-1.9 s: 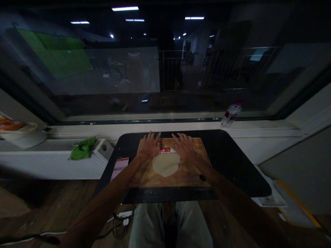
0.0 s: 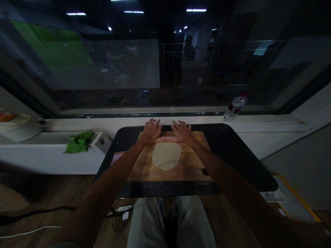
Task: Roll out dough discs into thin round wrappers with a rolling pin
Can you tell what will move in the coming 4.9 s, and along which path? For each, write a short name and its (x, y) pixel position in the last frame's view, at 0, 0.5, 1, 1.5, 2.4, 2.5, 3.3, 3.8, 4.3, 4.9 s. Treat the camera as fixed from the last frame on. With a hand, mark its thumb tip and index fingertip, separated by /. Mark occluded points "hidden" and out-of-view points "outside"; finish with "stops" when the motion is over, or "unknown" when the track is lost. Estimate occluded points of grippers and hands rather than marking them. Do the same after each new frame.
wooden rolling pin with red label: (167, 138) (167, 138) (166, 145) (167, 140) (167, 144) (167, 146) (169, 153) (161, 147) (162, 148) (165, 149)
left hand: (161, 124)/(159, 120) (160, 125)/(159, 122) (160, 138)/(159, 135) (161, 128)/(160, 126) (161, 138)/(159, 132) (160, 139)/(158, 132) (156, 156)/(158, 148) (151, 152)/(149, 142) (149, 153)/(147, 144) (152, 154)/(149, 145)
right hand: (171, 126)/(172, 121) (171, 125)/(172, 120) (174, 138)/(174, 133) (173, 131)/(174, 124) (173, 138)/(174, 133) (173, 140)/(175, 135) (176, 152)/(175, 143) (166, 135)/(162, 130) (164, 135)/(158, 128) (171, 137)/(167, 130)

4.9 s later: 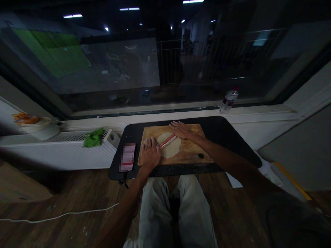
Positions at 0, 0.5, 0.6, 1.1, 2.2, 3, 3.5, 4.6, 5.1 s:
wooden rolling pin with red label: (168, 141) (169, 143) (170, 143) (171, 146) (175, 143) (171, 147) (176, 150) (176, 139) (167, 138)
right hand: (172, 131)/(168, 126) (179, 136)/(177, 128) (180, 137)/(179, 130) (184, 148)/(183, 140) (188, 138)/(190, 132) (169, 156)/(177, 147) (173, 156)/(184, 146) (182, 130)/(178, 123) (168, 123)/(167, 117)

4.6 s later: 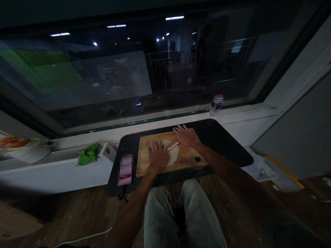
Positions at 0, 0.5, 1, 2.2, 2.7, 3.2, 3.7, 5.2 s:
wooden rolling pin with red label: (172, 145) (164, 145) (167, 144) (179, 153) (177, 148) (175, 144) (175, 145) (177, 152)
left hand: (165, 147)/(160, 141) (154, 146)/(154, 141) (161, 149)/(156, 143) (173, 157)/(172, 150) (167, 140)/(165, 134) (165, 130)/(166, 129) unknown
right hand: (176, 135)/(173, 129) (162, 131)/(161, 125) (163, 134)/(161, 126) (189, 147)/(187, 140) (183, 138)/(181, 132) (181, 129)/(180, 127) (177, 133)/(177, 128) (184, 143)/(184, 143)

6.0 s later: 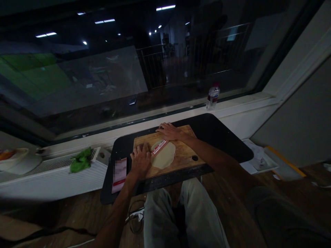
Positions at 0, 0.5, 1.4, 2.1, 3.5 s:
wooden rolling pin with red label: (159, 147) (161, 150) (167, 152) (173, 154) (165, 145)
left hand: (148, 153)/(147, 144) (154, 155)/(151, 146) (164, 162)/(162, 150) (168, 168)/(168, 155) (154, 138)/(153, 139)
right hand: (162, 136)/(157, 131) (164, 138)/(158, 134) (173, 141)/(171, 133) (182, 148)/(179, 138) unknown

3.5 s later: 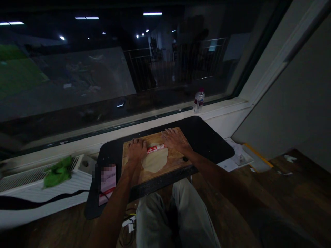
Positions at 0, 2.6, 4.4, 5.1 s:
wooden rolling pin with red label: (155, 148) (156, 130) (166, 133) (159, 133)
left hand: (144, 142)/(143, 142) (156, 144)/(151, 140) (166, 145)/(159, 140) (159, 145)/(154, 141)

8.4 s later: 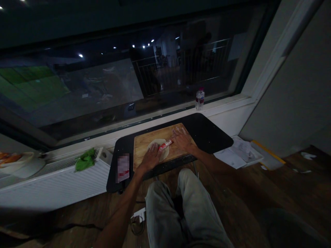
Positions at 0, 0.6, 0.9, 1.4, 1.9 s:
left hand: (159, 152)/(160, 146) (159, 143)/(159, 139) (161, 138)/(160, 134) (155, 140)/(154, 136) (155, 143)/(150, 139)
right hand: (173, 138)/(171, 132) (177, 149)/(176, 142) (177, 146)/(176, 138) (172, 134)/(166, 126) (164, 128)/(156, 126)

